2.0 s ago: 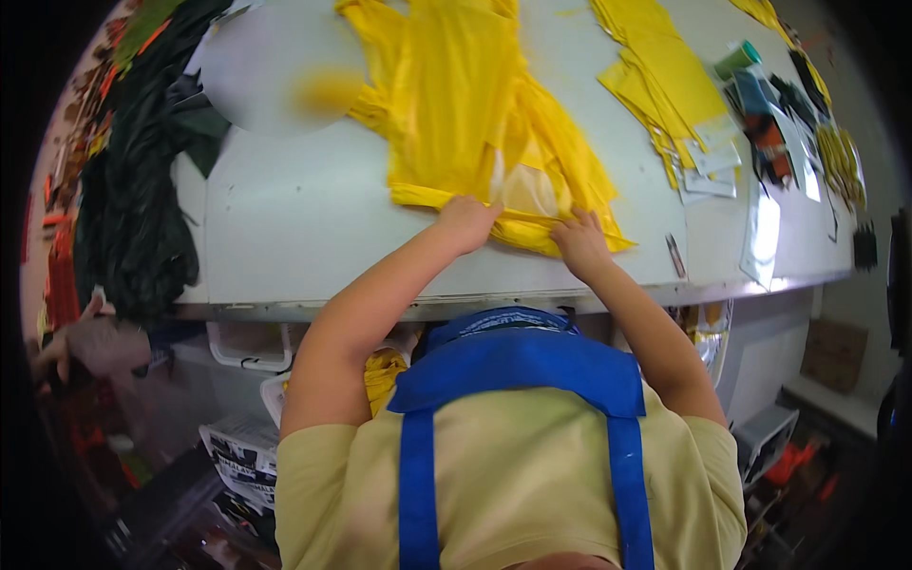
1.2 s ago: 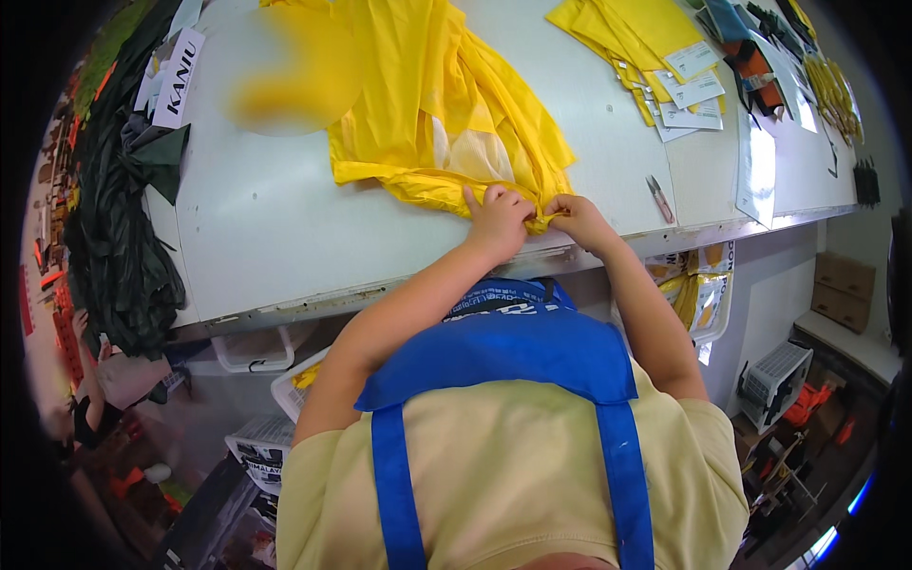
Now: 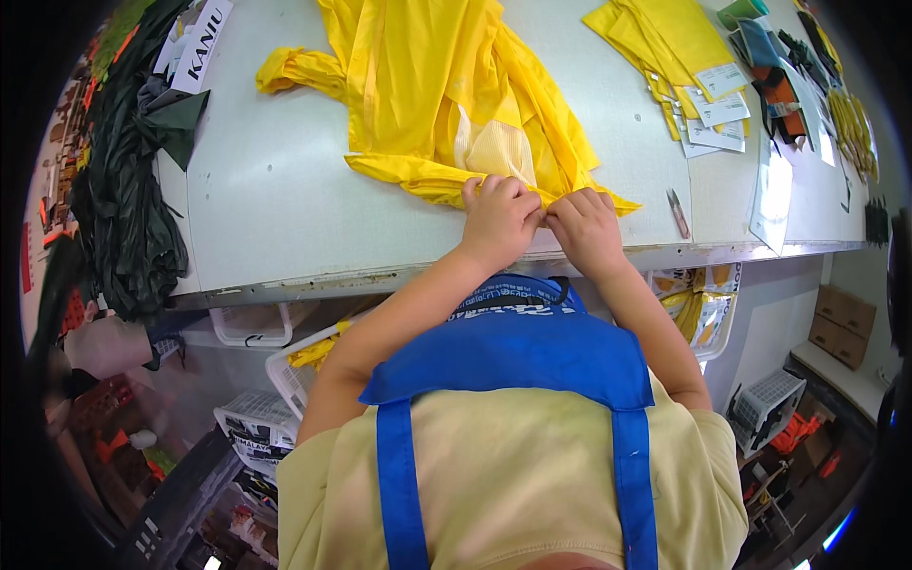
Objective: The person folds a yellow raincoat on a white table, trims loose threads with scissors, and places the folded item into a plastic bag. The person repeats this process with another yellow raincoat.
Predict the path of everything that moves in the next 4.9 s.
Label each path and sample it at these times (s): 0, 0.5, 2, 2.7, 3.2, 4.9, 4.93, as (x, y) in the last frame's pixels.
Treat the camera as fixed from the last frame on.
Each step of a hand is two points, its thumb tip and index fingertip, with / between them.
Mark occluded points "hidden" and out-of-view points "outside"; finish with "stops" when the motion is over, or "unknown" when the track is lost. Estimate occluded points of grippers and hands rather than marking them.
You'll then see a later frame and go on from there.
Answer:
yellow raincoat: (449, 100) (458, 101) (428, 133) (418, 162) (366, 186) (480, 116) (477, 113)
small thread scissors: (678, 214) (678, 214) (695, 206) (606, 130) (515, 96) (559, 36) (566, 27)
left hand: (541, 215)/(534, 213) (443, 184)/(437, 184) (347, 209)/(344, 189) (317, 201)/(288, 170) (356, 182)/(341, 120) (418, 139)/(413, 129) (393, 139)/(391, 128)
right hand: (548, 220)/(559, 218) (585, 216)/(592, 203) (686, 207)/(698, 198) (584, 142)/(590, 134) (487, 101)/(502, 111) (551, 35)/(563, 29) (556, 29)/(566, 23)

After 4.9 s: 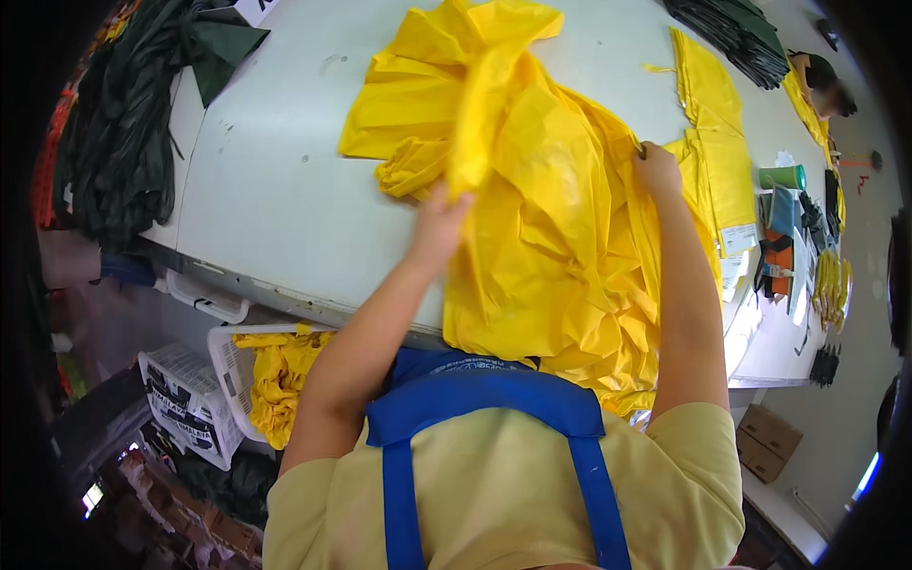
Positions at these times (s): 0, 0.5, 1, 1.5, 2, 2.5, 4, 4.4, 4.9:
yellow raincoat: (542, 207) (482, 227) (454, 286) (489, 260) (486, 267) (486, 266) (476, 262) (433, 266) (429, 252)
small thread scissors: (641, 150) (577, 250) (503, 226) (599, 139) (525, 278) (501, 281) (550, 221) (524, 214) (515, 214)
left hand: (463, 204)/(461, 187) (503, 271)/(510, 254) (487, 255)/(482, 239) (495, 264)/(488, 257) (473, 278)/(473, 276) (465, 283)/(465, 282) (520, 233)/(508, 229) (404, 261)/(396, 245) (350, 304)/(334, 286)
right hand: (636, 153)/(646, 149) (544, 261)/(552, 245) (499, 252)/(481, 226) (583, 149)/(579, 141) (527, 295)/(528, 261) (510, 295)/(514, 281) (533, 227)/(532, 216) (509, 237)/(513, 228) (504, 234)/(509, 229)

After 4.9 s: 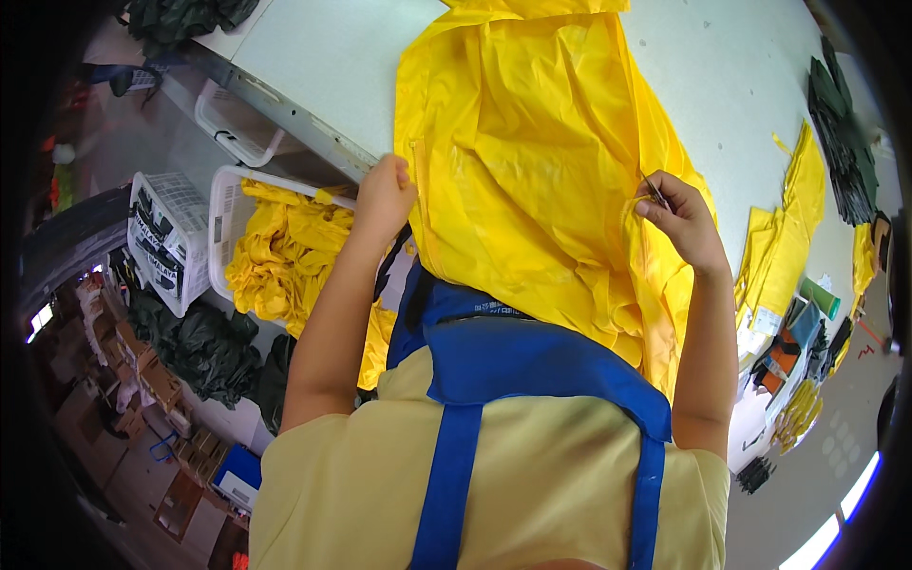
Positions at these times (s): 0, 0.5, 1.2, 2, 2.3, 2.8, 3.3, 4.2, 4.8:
yellow raincoat: (542, 178) (540, 185) (553, 176) (596, 219) (605, 227) (625, 236) (651, 258) (690, 251) (627, 190)
small thread scissors: (657, 194) (625, 197) (669, 204) (544, 264) (688, 237) (701, 249) (735, 278) (750, 292) (750, 292)
left hand: (411, 189)/(402, 163) (427, 203)/(420, 190) (427, 196)/(424, 189) (490, 150)/(493, 143) (568, 201)/(574, 201) (598, 256)/(602, 245) (568, 253)/(570, 235) outside outside
right hand: (637, 205)/(642, 203) (608, 203)/(611, 202) (643, 208)/(643, 206) (531, 254)/(529, 243) (616, 220)/(621, 218) (630, 220)/(633, 215) (733, 230)/(748, 234) (736, 366)/(765, 365) (612, 336)/(618, 329)

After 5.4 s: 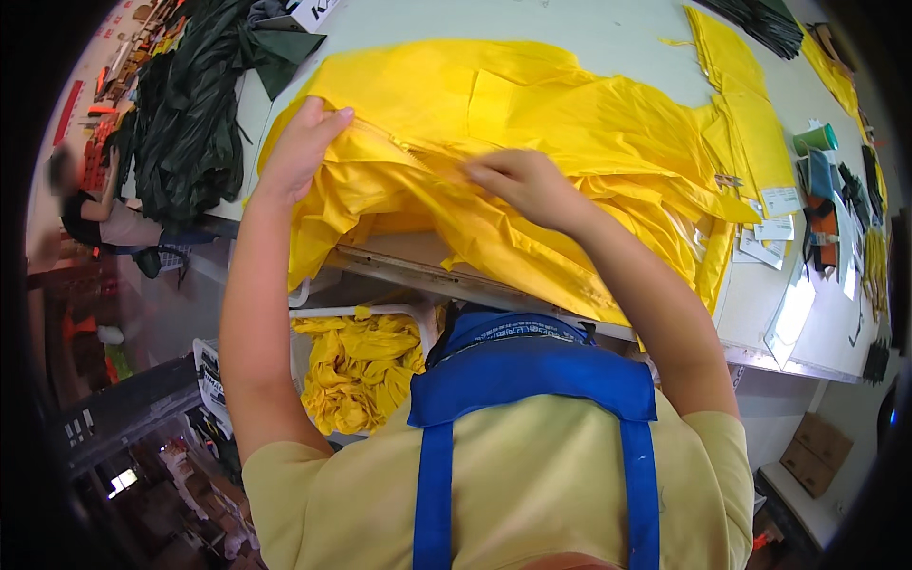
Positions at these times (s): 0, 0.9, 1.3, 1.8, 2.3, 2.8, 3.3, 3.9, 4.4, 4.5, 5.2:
yellow raincoat: (499, 164) (524, 86) (539, 201) (537, 201) (532, 197) (525, 187) (514, 189) (512, 185) (505, 186) (495, 184) (471, 190)
left hand: (353, 105)/(357, 97) outside (309, 144)/(290, 119) (582, 250)/(578, 241) (576, 247)/(565, 240) (527, 244)/(522, 234) (443, 222)/(446, 214) (455, 219)/(449, 214) (449, 220)/(445, 210) (436, 212)/(430, 197) (378, 254)/(361, 230)
right hand: (484, 171)/(484, 170) (760, 262)/(758, 267) (678, 297)/(682, 297) (668, 277)/(671, 273) (654, 270)/(659, 268) (692, 275)/(697, 272) (552, 234)/(552, 227) (557, 237)/(561, 233) (556, 239)/(562, 234) (562, 239)/(568, 234) (387, 229)/(386, 219)

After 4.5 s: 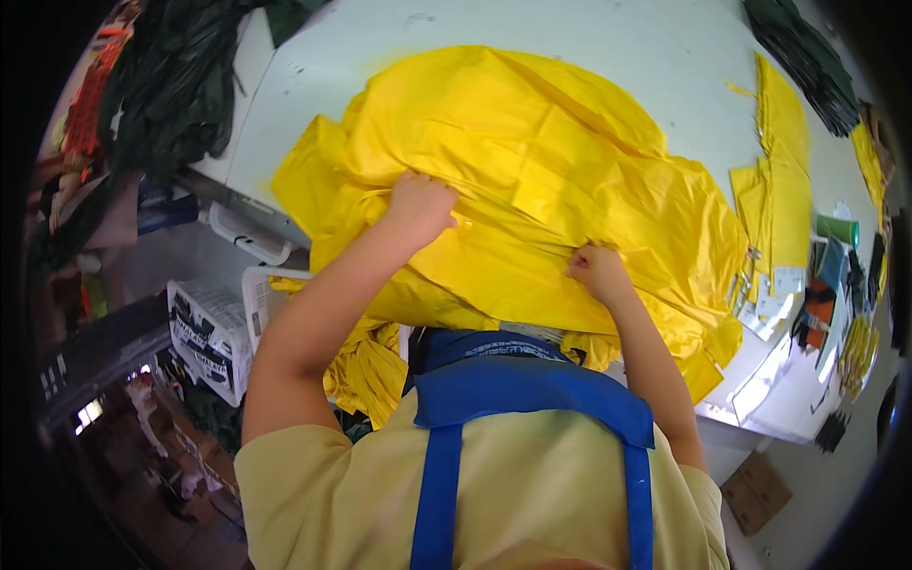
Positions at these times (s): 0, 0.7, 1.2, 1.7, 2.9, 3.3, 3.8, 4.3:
yellow raincoat: (513, 199) (489, 216) (460, 224) (415, 236) (576, 225) (548, 224) (534, 225) (532, 238)
small thread scissors: (752, 254) hidden hidden hidden (744, 268) (783, 252) (592, 215) (604, 247)
left hand: (442, 220)/(438, 202) (370, 257)/(354, 227) (362, 166)/(366, 164) (361, 233)/(345, 227) (537, 205)/(522, 178) (577, 196)/(582, 198) (536, 210)/(542, 196) (543, 231)/(536, 222)
right hand: (570, 273)/(577, 267) (386, 245)/(386, 232) (373, 281)/(367, 274) (377, 238)/(378, 232) (752, 240)/(748, 260) (773, 251)/(773, 247) (594, 227)/(596, 219) (595, 258)/(593, 255)

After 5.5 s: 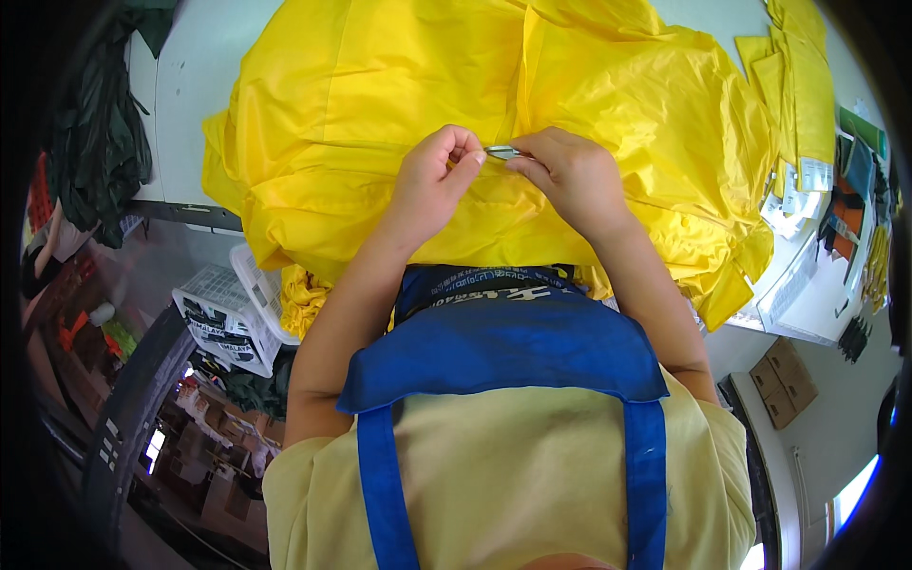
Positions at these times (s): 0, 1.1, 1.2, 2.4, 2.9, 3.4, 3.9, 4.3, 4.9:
yellow raincoat: (484, 150) (484, 149) (484, 149) (481, 141) (480, 130) (491, 122) (491, 111) (497, 142) (516, 172)
small thread scissors: (504, 152) (504, 147) (510, 141) (521, 163) (513, 163) (651, 112) (720, 69) (773, 259) (762, 269)
left hand: (480, 154)/(476, 158) (471, 166)/(458, 147) (473, 166)/(466, 148) (495, 191)/(492, 189) (490, 188)/(487, 185) (423, 161)/(421, 163) (222, 122)/(221, 110) (196, 243)/(201, 218) (220, 234)/(215, 217)
right hand: (516, 164)/(526, 149) (516, 162)/(524, 145) (521, 159)/(529, 141) (537, 177)/(539, 156) (528, 176)/(533, 155) (643, 124)/(657, 105) (724, 76)/(725, 82) (768, 260)/(769, 258) (743, 276)/(747, 276)

